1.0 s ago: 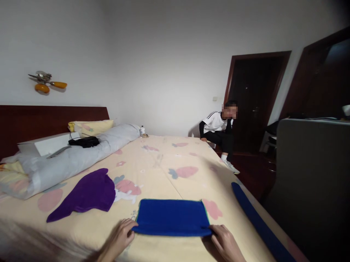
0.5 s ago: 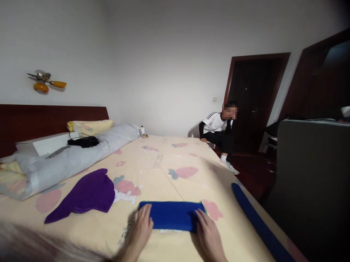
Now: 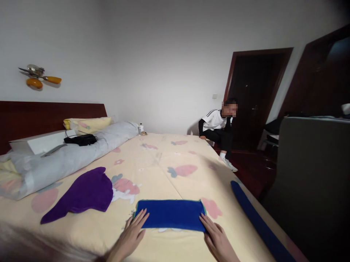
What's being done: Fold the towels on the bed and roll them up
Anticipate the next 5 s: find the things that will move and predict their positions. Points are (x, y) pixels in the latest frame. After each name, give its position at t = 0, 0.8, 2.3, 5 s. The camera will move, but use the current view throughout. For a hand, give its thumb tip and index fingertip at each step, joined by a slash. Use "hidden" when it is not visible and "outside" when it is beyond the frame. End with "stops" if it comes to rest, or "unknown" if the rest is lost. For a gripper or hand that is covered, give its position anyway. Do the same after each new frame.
blue towel with green edging: (171, 215) (169, 204) (189, 209) (241, 220)
left hand: (141, 229)/(149, 214) (143, 203)/(147, 193) unknown
right hand: (206, 233)/(198, 217) (195, 205)/(191, 196) (192, 175)/(184, 170) unknown

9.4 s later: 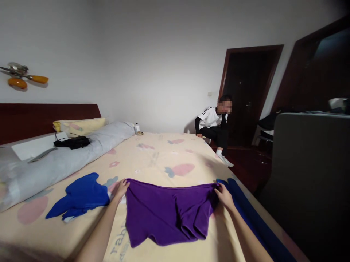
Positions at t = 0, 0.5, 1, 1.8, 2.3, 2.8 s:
purple towel: (168, 212) (169, 214) (171, 213) (172, 226) (168, 223) (169, 221)
left hand: (129, 180)/(127, 178) (136, 224)/(129, 229) (116, 227)/(112, 229) (85, 250)/(79, 253) (124, 196)/(123, 192) (126, 189)/(126, 188)
right hand: (215, 189)/(216, 183) (201, 221)/(208, 228) (230, 235)/(231, 239) outside (206, 200)/(205, 197) (207, 192)/(208, 188)

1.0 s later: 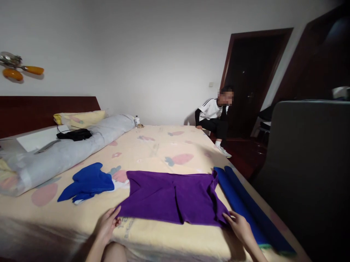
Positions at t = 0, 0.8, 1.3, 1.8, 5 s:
purple towel: (171, 196) (172, 207) (169, 206) (169, 204) (169, 208)
left hand: (122, 208)/(118, 209) (96, 226)/(91, 228) (128, 182)/(127, 179) (129, 177)/(129, 177) (102, 214)/(99, 219)
right hand: (224, 213)/(225, 217) (254, 237)/(258, 239) (204, 186)/(203, 183) (205, 179)/(206, 175) unknown

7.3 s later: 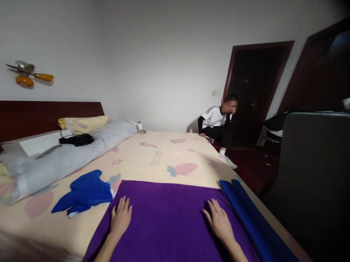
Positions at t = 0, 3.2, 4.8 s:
left hand: (131, 208)/(130, 199) (118, 234)/(126, 215) (173, 186)/(171, 182)
right hand: (202, 212)/(205, 202) (221, 247)/(220, 233) unknown

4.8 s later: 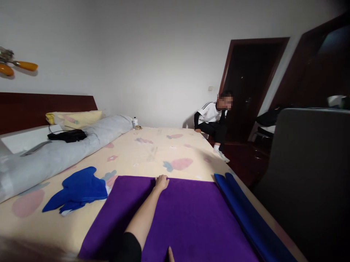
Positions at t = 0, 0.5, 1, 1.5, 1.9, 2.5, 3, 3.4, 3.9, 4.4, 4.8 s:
purple towel: (168, 217) (169, 214) (164, 209) (165, 187) (166, 179) (163, 178) (166, 155) (168, 196) (167, 210) stops
left hand: (169, 181)/(167, 177) (172, 178)/(170, 175) (159, 155)/(158, 153) (128, 150)/(130, 147) (122, 146)/(121, 150) (128, 139)/(126, 144) (131, 139)/(131, 143) (129, 212)/(128, 219) (122, 245)/(124, 245) (164, 226)/(167, 209) (138, 238)/(141, 220)

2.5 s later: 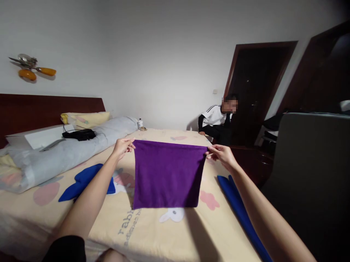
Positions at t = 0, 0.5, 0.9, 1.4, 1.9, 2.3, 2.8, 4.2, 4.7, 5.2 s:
purple towel: (168, 175) (171, 154) (172, 192) (171, 206) stops
left hand: (136, 138)/(134, 143) (139, 138)/(139, 142) (136, 205)/(135, 211) (129, 234)/(131, 235) (168, 221)/(171, 205) (143, 230)/(146, 214) (133, 245)/(142, 231) (163, 187)/(163, 180) (159, 192)/(159, 182) (143, 243)/(150, 225)
right hand: (207, 146)/(209, 150) (207, 146)/(206, 147) (213, 210)/(211, 217) (217, 249)/(214, 247) (170, 225)/(168, 209) (200, 240)/(202, 222) (210, 254)/(204, 240) (174, 189)/(174, 183) (186, 193)/(189, 185) (205, 249)/(198, 232)

